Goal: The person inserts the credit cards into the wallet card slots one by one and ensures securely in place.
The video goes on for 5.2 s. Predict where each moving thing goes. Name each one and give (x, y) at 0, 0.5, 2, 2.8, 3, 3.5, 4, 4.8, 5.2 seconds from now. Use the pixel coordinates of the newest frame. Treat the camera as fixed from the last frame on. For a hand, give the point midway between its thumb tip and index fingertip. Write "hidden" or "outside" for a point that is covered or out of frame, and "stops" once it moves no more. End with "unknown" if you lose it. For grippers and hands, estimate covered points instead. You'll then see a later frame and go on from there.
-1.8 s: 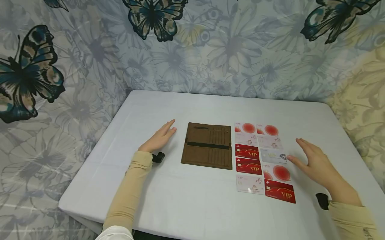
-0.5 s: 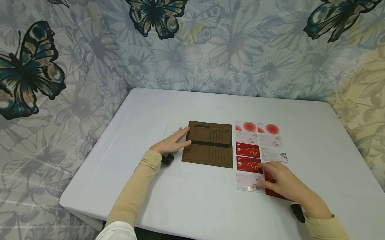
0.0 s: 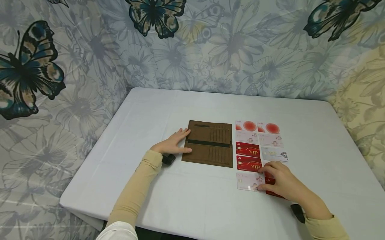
pale pink card: (250, 181) (250, 182) (243, 169) (224, 154) (224, 155) (222, 153) (220, 155) (217, 155) (217, 155)
right hand: (264, 182) (265, 185) (259, 168) (240, 154) (239, 153) (238, 152) (233, 152) (227, 152) (233, 159)

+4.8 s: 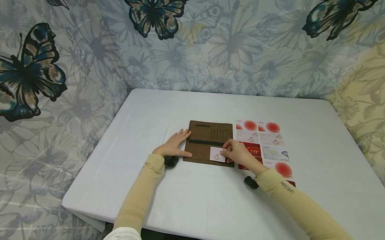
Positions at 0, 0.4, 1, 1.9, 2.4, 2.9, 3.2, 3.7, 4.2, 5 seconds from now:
right hand: (228, 152) (234, 158) (224, 159) (222, 158) (221, 158) (220, 158) (219, 159) (234, 163) (269, 170) (298, 185)

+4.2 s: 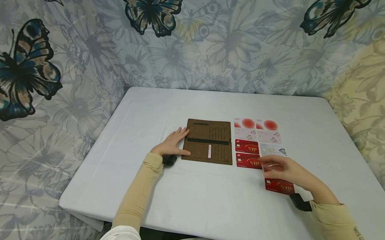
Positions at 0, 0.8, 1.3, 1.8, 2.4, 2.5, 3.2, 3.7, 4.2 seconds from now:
red VIP card: (280, 186) (280, 186) (282, 185) (280, 186) (274, 184) (273, 183) (247, 158) (230, 152) (224, 150)
right hand: (267, 167) (296, 182) (294, 187) (295, 187) (295, 178) (294, 176) (271, 152) (251, 148) (243, 148)

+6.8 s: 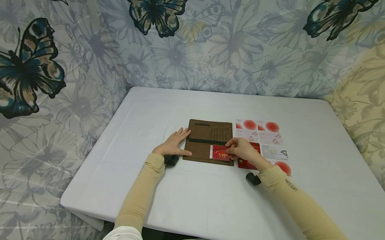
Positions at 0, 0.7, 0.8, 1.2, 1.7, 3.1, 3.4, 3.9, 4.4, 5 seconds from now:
right hand: (231, 150) (225, 149) (225, 149) (229, 148) (230, 155) (226, 157) (226, 157) (224, 157) (224, 157) (233, 157)

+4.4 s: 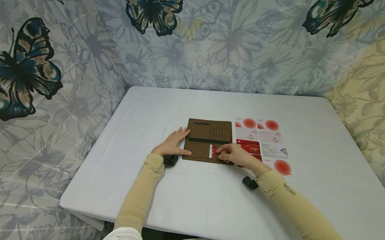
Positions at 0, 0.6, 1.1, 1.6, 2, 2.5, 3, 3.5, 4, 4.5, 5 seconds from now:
red VIP card: (256, 158) (256, 158) (256, 158) (256, 158) (256, 158) (251, 162) (253, 161) (254, 161) (251, 153) (235, 149) (233, 150)
right hand: (223, 156) (232, 156) (253, 154) (264, 158) (265, 161) (265, 162) (268, 160) (269, 157) (266, 150) (249, 146) (246, 148)

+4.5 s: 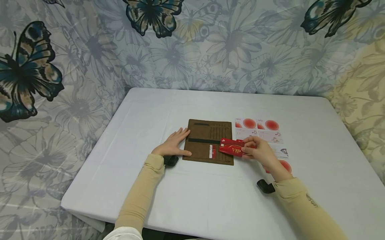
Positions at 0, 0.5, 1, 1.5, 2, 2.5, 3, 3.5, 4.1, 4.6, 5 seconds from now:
red VIP card: (232, 148) (229, 149) (227, 154) (225, 153) (223, 153) (223, 153) (223, 153) (220, 152) stops
right hand: (249, 146) (246, 148) (243, 151) (237, 149) (234, 149) (238, 154) (235, 155) (229, 155) stops

